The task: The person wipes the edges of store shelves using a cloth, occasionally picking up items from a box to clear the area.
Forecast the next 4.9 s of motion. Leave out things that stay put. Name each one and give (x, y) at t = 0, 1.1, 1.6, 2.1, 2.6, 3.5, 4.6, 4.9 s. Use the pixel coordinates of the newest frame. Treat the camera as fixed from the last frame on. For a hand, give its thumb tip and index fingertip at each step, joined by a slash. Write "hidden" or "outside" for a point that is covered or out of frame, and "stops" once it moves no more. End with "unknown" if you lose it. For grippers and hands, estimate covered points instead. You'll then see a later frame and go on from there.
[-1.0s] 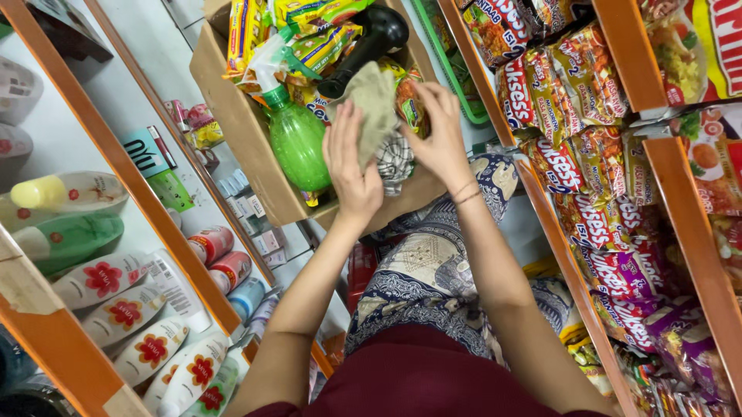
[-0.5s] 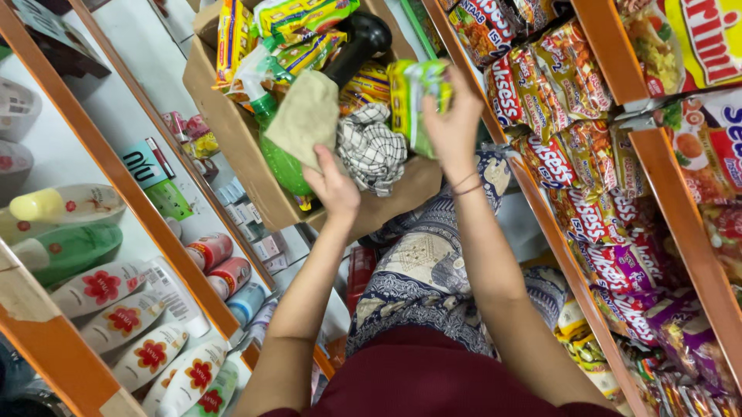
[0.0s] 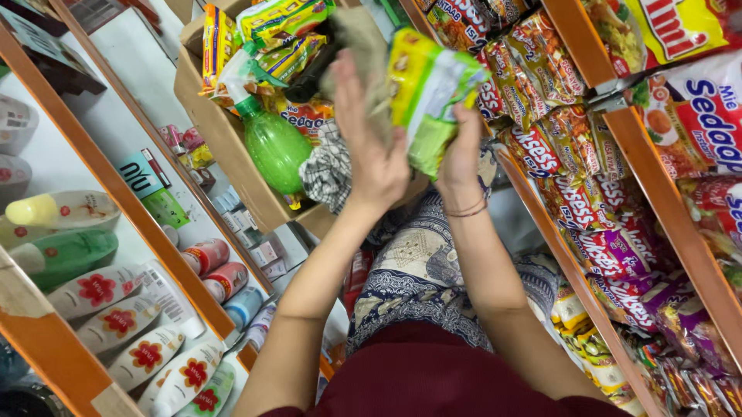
beige cloth: (365, 64) (328, 105) (350, 165) (350, 165) (350, 165) (350, 165) (442, 241) (362, 193)
green and yellow Mie Sedaap noodle packet: (431, 98) (466, 97) (456, 109) (410, 113) (415, 119) (416, 176) (483, 163) (471, 195)
black and white checkered cloth: (327, 171) (327, 171) (329, 138) (335, 201) (322, 258) stops
cardboard box of goods: (296, 122) (296, 122) (296, 122) (296, 122) (322, 142) (305, 177) stops
left hand: (406, 127)/(371, 77) (326, 133)/(332, 111) (374, 168)/(367, 128) (353, 148)/(341, 124) (297, 186)/(268, 153) (283, 215)/(270, 205) (431, 274)/(441, 245) (340, 228)/(360, 192)
right hand: (460, 109)/(444, 86) (521, 106)/(466, 58) (491, 102)/(450, 86) (439, 100)/(409, 84) (439, 105)/(413, 89) (445, 169)/(419, 148) (543, 184)/(481, 134) (525, 196)/(478, 157)

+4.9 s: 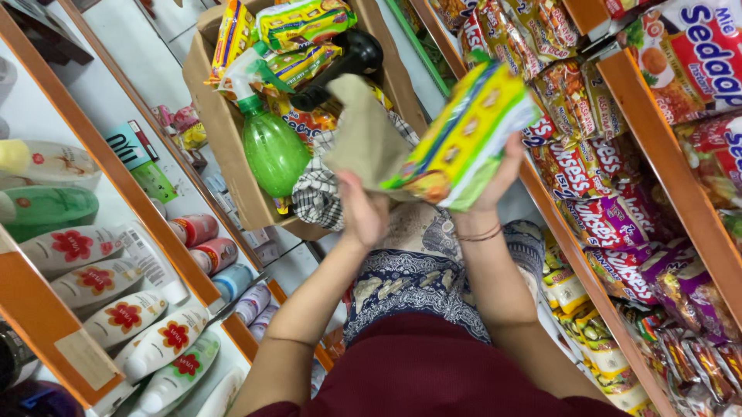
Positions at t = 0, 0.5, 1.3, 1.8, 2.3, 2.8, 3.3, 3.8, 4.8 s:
beige cloth: (365, 137) (464, 155) (297, 73) (316, 116) stops
green and yellow Mie Sedaap noodle packet: (470, 137) (447, 97) (445, 140) (471, 145) (436, 132) (474, 122) (469, 151) (469, 124) (483, 179)
black and white checkered cloth: (322, 185) (322, 185) (322, 185) (393, 168) (471, 196) (466, 199) (385, 164) (479, 208) (421, 100)
left hand: (342, 169)/(363, 139) (479, 209)/(493, 171) (371, 138)/(356, 86) (371, 177)/(369, 150) (462, 204)/(467, 177) (445, 206)/(458, 181) (427, 215)/(401, 148) (447, 195)/(468, 178) (418, 149)/(391, 95)
right hand: (521, 132)/(477, 102) (502, 137)/(449, 114) (495, 121)/(452, 102) (518, 131)/(482, 107) (477, 156)/(439, 138) (522, 140)/(480, 110) (507, 163)/(477, 117) (495, 172)/(471, 121) (540, 171)/(493, 133)

